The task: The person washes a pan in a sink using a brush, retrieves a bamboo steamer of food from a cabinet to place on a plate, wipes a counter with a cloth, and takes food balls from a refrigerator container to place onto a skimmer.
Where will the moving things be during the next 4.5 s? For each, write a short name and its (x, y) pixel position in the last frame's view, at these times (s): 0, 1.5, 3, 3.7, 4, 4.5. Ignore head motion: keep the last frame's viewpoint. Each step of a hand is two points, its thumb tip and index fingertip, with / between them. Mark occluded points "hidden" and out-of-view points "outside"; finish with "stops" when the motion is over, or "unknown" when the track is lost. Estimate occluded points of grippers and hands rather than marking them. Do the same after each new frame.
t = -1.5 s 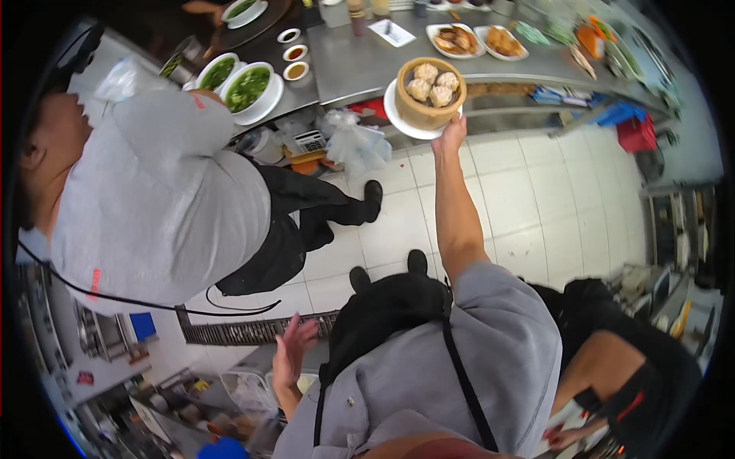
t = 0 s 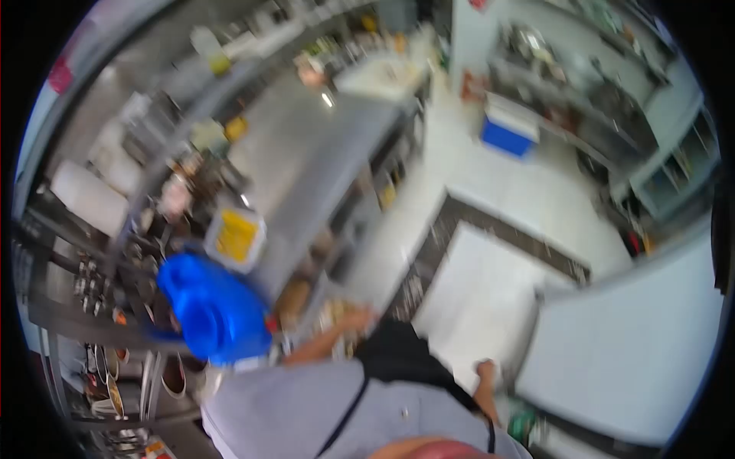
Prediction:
left hand: (378, 319)/(373, 305) outside (418, 182)/(410, 188) (574, 159)/(571, 162) (621, 183)/(619, 187) (670, 235)/(670, 243)
right hand: (480, 364)/(484, 364) outside (405, 100)/(402, 103) (627, 202)/(628, 209) (696, 229)/(699, 231) unknown

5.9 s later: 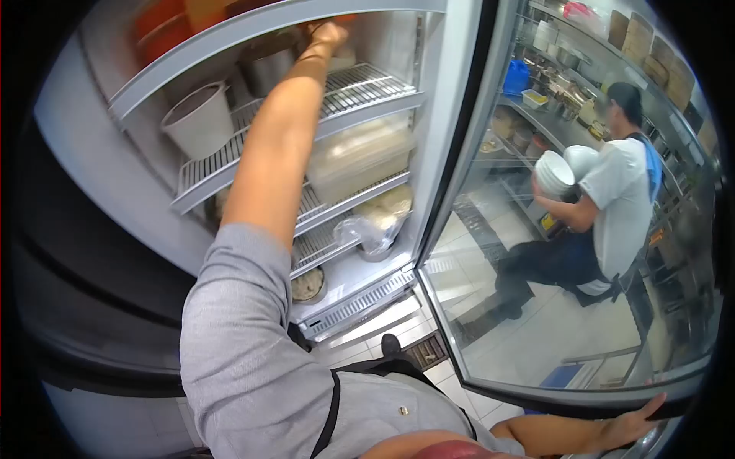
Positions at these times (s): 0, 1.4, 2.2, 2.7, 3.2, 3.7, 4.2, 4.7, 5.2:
glass refrigerator door: (568, 218) (536, 268) stops
translucent plastic container: (334, 46) (249, 117) (315, 420) (317, 415) (321, 414) (317, 405) (324, 407) (325, 416) (318, 425)
orange round lid: (333, 20) (235, 57) (339, 427) (329, 433) (327, 392) (337, 391) (347, 394) (347, 400) (337, 411)
left hand: (344, 35)/(332, 27) (242, 84)/(215, 71) (316, 424)/(349, 366) (292, 410)/(348, 393) (285, 404)/(337, 388) (295, 388)/(335, 383) (308, 390)/(346, 384) (304, 400)/(344, 392) (285, 407)/(331, 396)
right hand: (665, 395)/(666, 388) (553, 265)/(575, 238) (332, 401)/(341, 384) (322, 429)/(323, 411) (323, 397)/(320, 386) (325, 412)/(326, 401) (334, 421)/(334, 412) (326, 430)/(325, 420) (306, 426)/(304, 413)

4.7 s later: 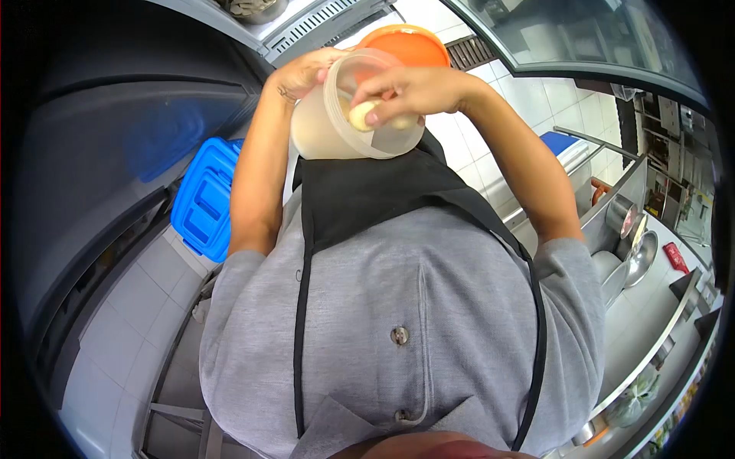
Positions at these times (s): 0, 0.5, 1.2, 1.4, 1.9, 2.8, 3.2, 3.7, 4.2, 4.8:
translucent plastic container: (354, 111) (348, 124) (349, 110) (350, 107) (346, 96) (408, 65) (413, 44) (428, 95) (445, 69) (476, 19)
orange round lid: (402, 54) (391, 67) (400, 64) (403, 64) (390, 38) (443, 23) outside outside (503, 42) outside
handful of pale yellow food balls: (370, 115) (315, 130) (363, 104) (380, 96) (430, 75) (453, 37) (460, 25) hidden hidden (407, 11)
left hand: (319, 74)/(375, 67) (285, 100)/(356, 77) (333, 76)/(376, 70) (349, 70)/(385, 73) (302, 69)/(366, 62) (387, 34)/(413, 37) (383, 24)/(426, 17) (452, 5)/outside (475, 4)/outside outside
right hand: (370, 124)/(358, 116) (323, 142)/(313, 124) (334, 126)/(325, 111) (338, 98)/(336, 98) (427, 76)/(397, 51) (402, 78)/(403, 70) (462, 37)/(446, 19) (392, 19)/(381, 21) (381, 30)/(376, 36) (407, 14)/(408, 17)

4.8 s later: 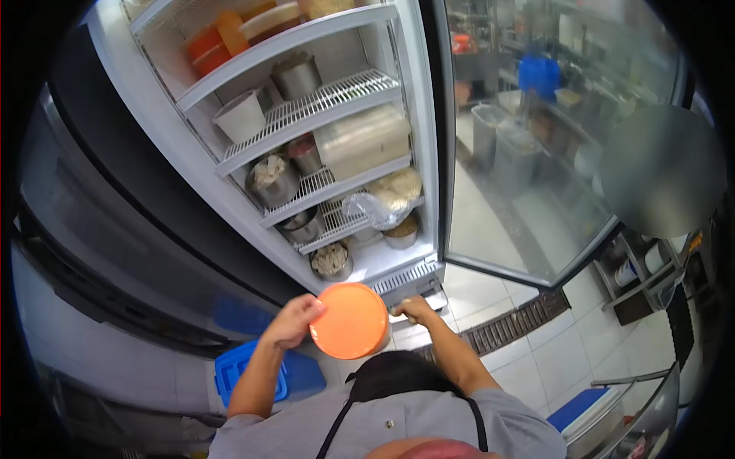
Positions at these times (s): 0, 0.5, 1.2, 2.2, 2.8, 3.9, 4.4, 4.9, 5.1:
glass refrigerator door: (551, 138) (551, 138) (551, 138) (629, 171) hidden hidden hidden hidden hidden
translucent plastic container: (365, 337) (326, 74) (314, 83) hidden hidden hidden hidden hidden hidden
orange round lid: (348, 320) (305, 37) (305, 51) hidden hidden hidden hidden hidden hidden
handful of pale yellow food balls: (399, 310) (451, 321) (471, 359) (625, 363) (690, 322) hidden (717, 246) (710, 218) (706, 203)
steel mixing bowl: hidden hidden hidden (678, 189) (678, 189) (688, 214) (701, 201) (709, 192) (694, 174)
left hand: (323, 303)/(324, 308) (264, 47)/(271, 58) (272, 57)/(284, 66) (620, 251)/(613, 236) (683, 192)/(677, 187) (679, 226)/(678, 221) (707, 246)/(704, 247) (711, 197)/(709, 196) (694, 184)/(693, 184)
right hand: (397, 313)/(400, 314) (445, 317)/(446, 315) (469, 353)/(470, 351) (625, 358)/(624, 355) (690, 319)/(689, 319) unknown

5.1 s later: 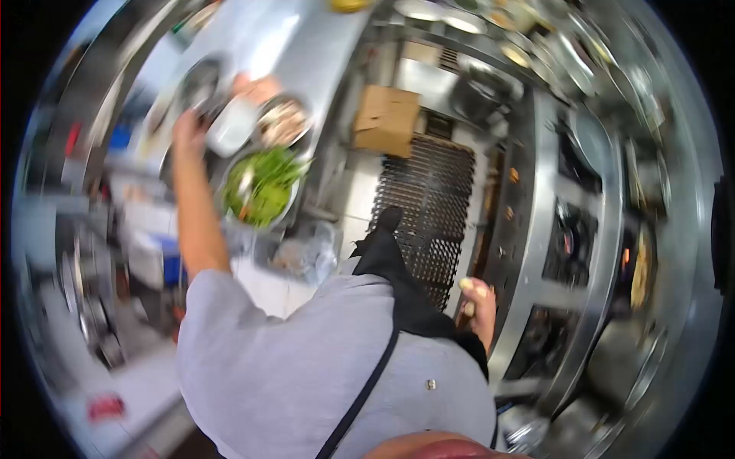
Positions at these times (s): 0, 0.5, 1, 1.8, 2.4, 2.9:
handful of pale yellow food balls: (470, 294) (514, 122) (563, 91) (576, 70) (650, 157) (674, 187)
wire mesh skimmer: hidden hidden hidden (679, 167) (655, 151) (672, 189)
left hand: (202, 110)/(204, 109) (482, 72)/(486, 90) (554, 81)/(565, 95) (582, 58)/(584, 70) (649, 163)/(653, 158) (643, 105)/(642, 102)
right hand: (465, 290)/(466, 282) (510, 130)/(515, 121) (561, 97)/(564, 92) (666, 161)/(661, 158) (627, 172)/(623, 170) (648, 196)/(645, 197)

